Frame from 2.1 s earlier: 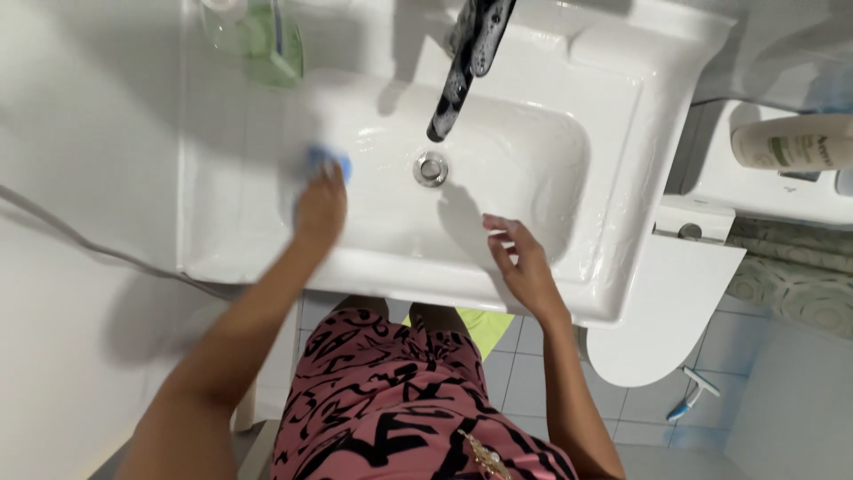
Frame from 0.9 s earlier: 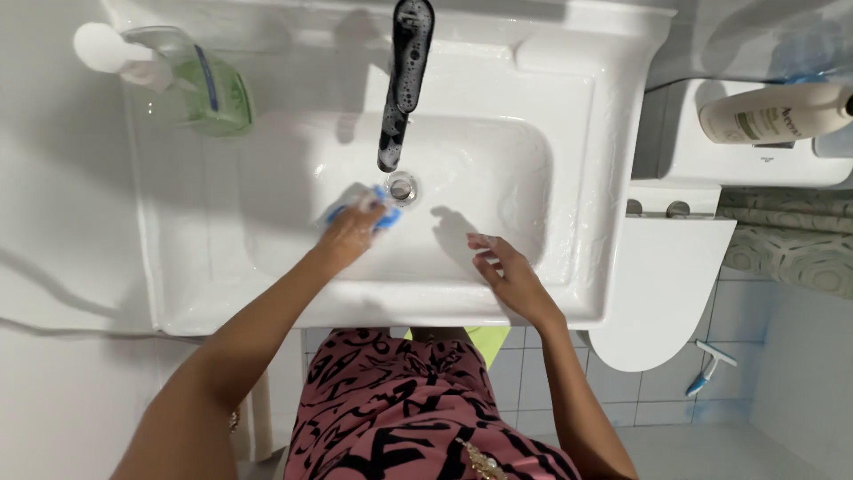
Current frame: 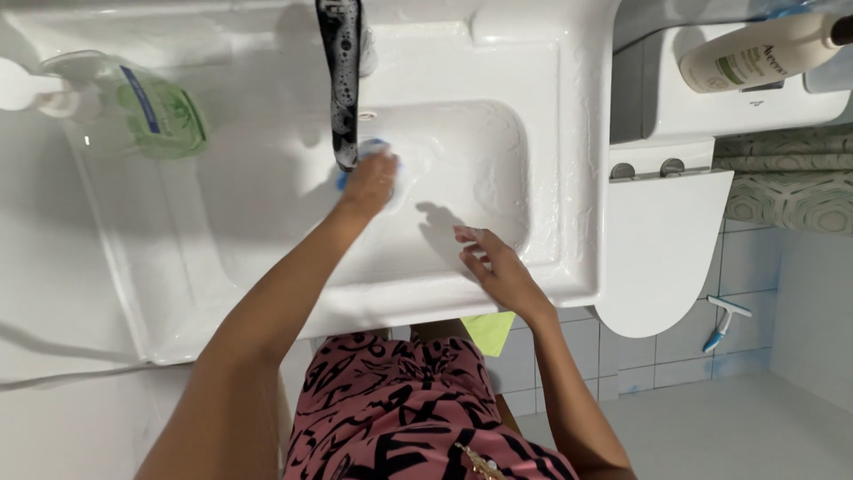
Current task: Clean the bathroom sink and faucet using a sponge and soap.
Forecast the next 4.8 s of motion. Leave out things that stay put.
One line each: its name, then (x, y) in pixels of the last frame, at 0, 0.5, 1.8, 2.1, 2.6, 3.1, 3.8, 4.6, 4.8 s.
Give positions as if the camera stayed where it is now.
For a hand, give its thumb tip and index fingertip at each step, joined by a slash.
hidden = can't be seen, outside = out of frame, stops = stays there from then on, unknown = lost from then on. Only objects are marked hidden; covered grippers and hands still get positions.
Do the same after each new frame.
blue sponge: (365, 161) (353, 174) (378, 111) (269, 104) (314, 98) (322, 111) (322, 150) (365, 166) (466, 164)
left hand: (382, 167)/(384, 169) (376, 176)/(380, 175) (395, 86)/(395, 66) (294, 90)/(310, 82) (359, 90)/(359, 62) (362, 128)/(367, 103) (360, 147)/(355, 138) (374, 198)/(382, 162) (462, 226)/(477, 203)
right hand: (461, 250)/(456, 226) (462, 243)/(459, 220) (455, 234)/(449, 213) (464, 229)/(461, 207) (430, 226)/(424, 208) (454, 241)/(447, 217) (445, 249)/(439, 224) (478, 253)/(473, 227) (487, 241)/(482, 216)

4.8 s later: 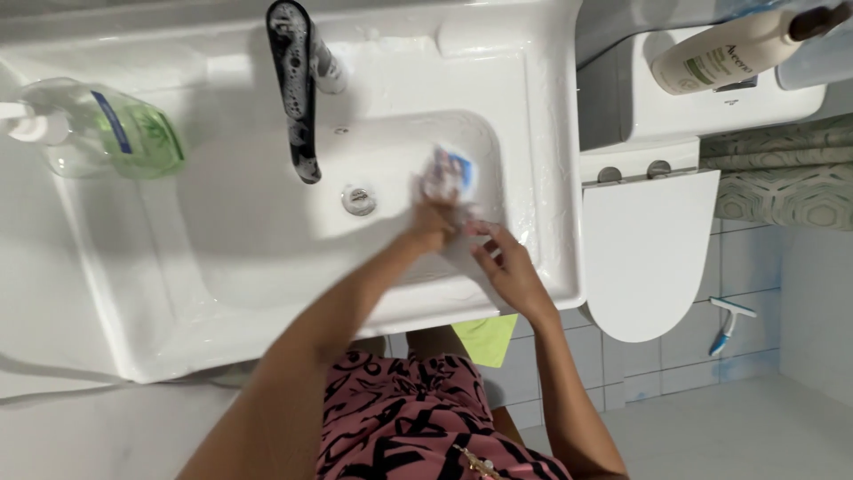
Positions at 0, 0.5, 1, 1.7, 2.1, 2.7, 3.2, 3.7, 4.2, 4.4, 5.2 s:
blue sponge: (453, 173) (350, 173) (274, 211) (396, 216) (395, 211) (429, 202) (313, 161) (361, 172) (357, 191) (364, 204) (364, 202)
black faucet lever: (292, 56) (292, 56) (292, 56) (355, 40) (398, 17) stops
left hand: (452, 235)/(466, 211) (349, 197)/(353, 185) (310, 247)/(310, 227) (375, 156)/(378, 151) (380, 166)/(369, 155) (375, 192)/(375, 184) (343, 177)/(326, 153) (351, 163)/(339, 159) (333, 128)/(350, 145) (336, 124)/(356, 152) (342, 132)/(363, 151)
right hand: (472, 248)/(467, 224) (456, 232)/(451, 208) (309, 114)/(323, 13) (335, 84)/outside (403, 244)/(398, 190) (415, 215)/(432, 203) (324, 154)/(306, 174) (364, 161)/(332, 172) (352, 163)/(336, 199) (355, 169)/(343, 200) (382, 164)/(333, 198)

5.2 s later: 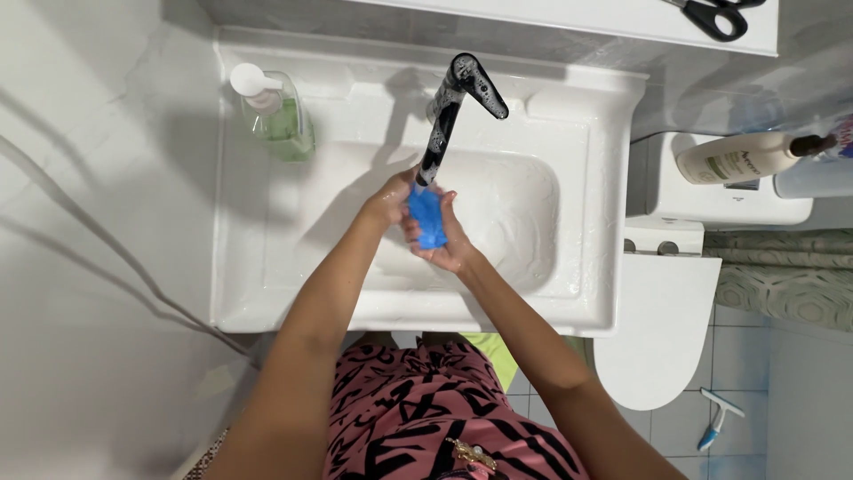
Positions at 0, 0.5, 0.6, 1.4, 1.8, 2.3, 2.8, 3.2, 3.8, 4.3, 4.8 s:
blue sponge: (426, 217) (431, 211) (433, 203) (425, 212) (431, 201) (432, 200) (495, 217) (546, 220) (650, 381) (796, 437) (796, 437)
left hand: (424, 157)/(435, 175) (441, 165)/(438, 163) (431, 163)/(441, 168) (434, 135)/(436, 158) (428, 143)/(440, 159) (411, 125)/(421, 160) (442, 210)/(450, 219) (474, 235)/(473, 234) (604, 320)/(610, 311) (661, 391)/(662, 385) (600, 307)/(603, 301)
right hand: (455, 188)/(408, 207) (444, 180)/(413, 196) (453, 181)/(420, 191) (430, 181)/(413, 199) (443, 178)/(415, 185) (432, 181)/(421, 187) (496, 233)/(501, 207) (549, 240)/(545, 214) (647, 387)/(638, 368) (755, 440)/(745, 438) (695, 350)/(681, 337)

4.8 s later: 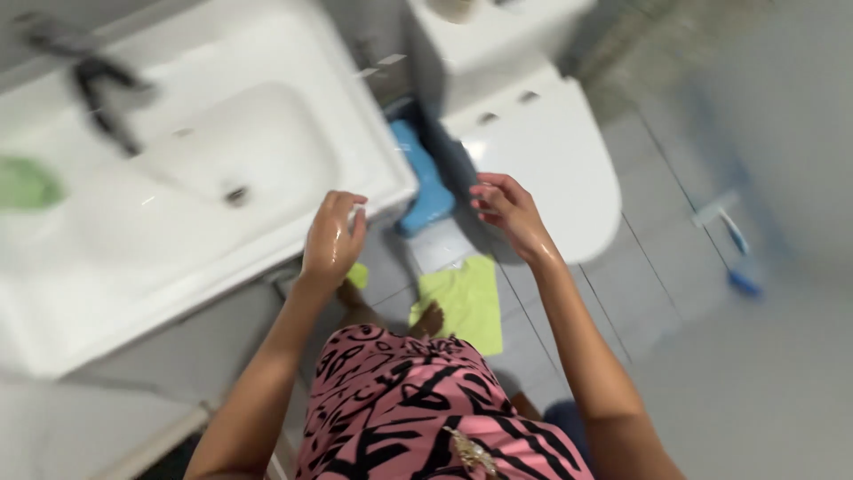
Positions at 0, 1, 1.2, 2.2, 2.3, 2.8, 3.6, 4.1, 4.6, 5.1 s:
left hand: (357, 213)/(360, 203) outside (106, 185)/(121, 191) (71, 197)/(76, 200) outside/(5, 198) outside outside outside (71, 167)/(76, 168) outside
right hand: (487, 190)/(479, 181) (77, 205)/(92, 218) (57, 231)/(91, 241) (133, 196)/(130, 211) (137, 201)/(133, 216) outside/(42, 222) (90, 221)/(89, 241) (79, 192)/(77, 211) (166, 229)/(189, 230) outside

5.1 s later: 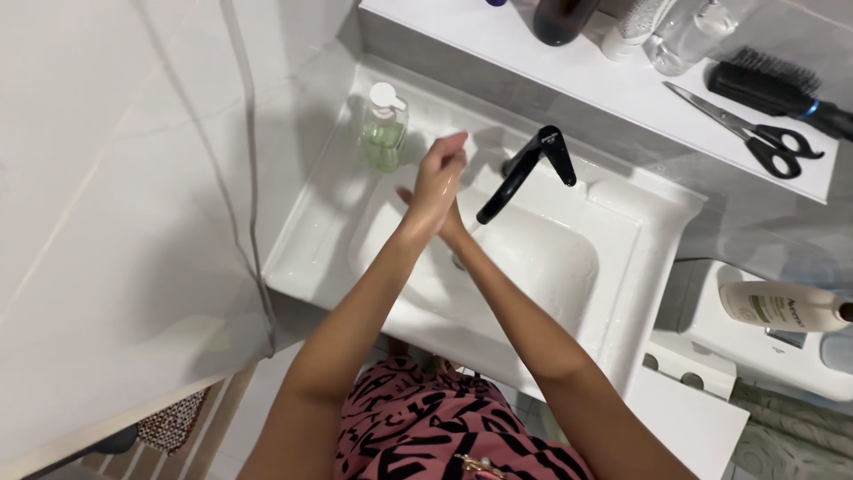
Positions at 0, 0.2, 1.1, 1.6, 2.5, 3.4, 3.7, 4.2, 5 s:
clear pump bottle of green soap: (384, 129) (383, 134) (504, 276) (497, 274) (500, 283) (507, 279) (517, 282) (518, 284) (564, 299)
left hand: (460, 152)/(461, 133) (388, 195)/(397, 189) (425, 119)/(435, 109) (464, 210)/(471, 217) (499, 209)/(496, 221) (419, 192)/(422, 188) (494, 214)/(497, 221) (351, 254)/(342, 255) (419, 262)/(406, 283)
right hand: (400, 197)/(430, 154) (369, 162)/(406, 99) (504, 281)/(541, 247) (487, 282)/(535, 245) (491, 291)/(526, 257) (497, 289)/(535, 251) (509, 291)/(548, 256) (508, 292)/(545, 258) (544, 309)/(592, 278)

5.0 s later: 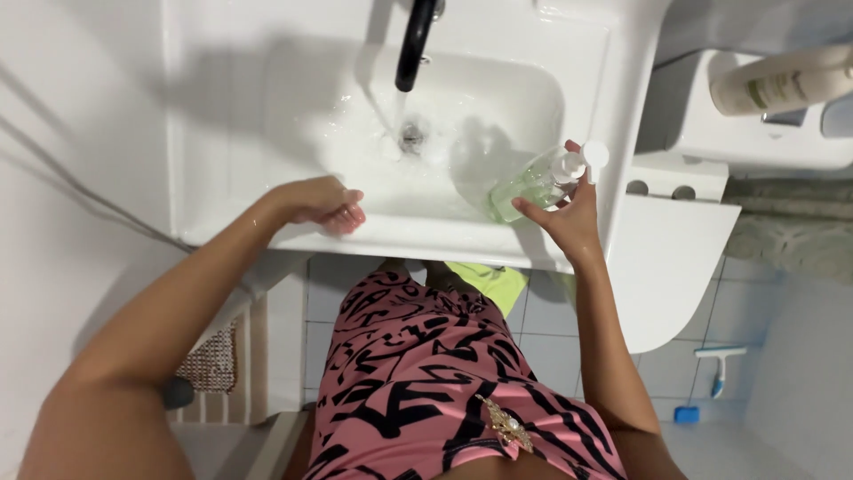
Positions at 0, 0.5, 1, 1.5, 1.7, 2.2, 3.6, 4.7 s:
clear pump bottle of green soap: (537, 184) (577, 204) (605, 234) (620, 251) (612, 249) (613, 247) (609, 236) (572, 223)
left hand: (367, 193)/(363, 220) (414, 91)/(414, 97) (483, 215)/(485, 231) (415, 80)/(417, 87) (392, 72)/(393, 83) (568, 135)/(580, 127) (375, 120)/(378, 121) (407, 115)/(405, 116)
right hand: (515, 204)/(567, 146) (551, 219)/(619, 169) (583, 253)/(661, 210) (593, 264)/(674, 227) (590, 263)/(670, 225) (589, 263)/(668, 224) (579, 253)/(651, 205) (547, 241)/(614, 187)

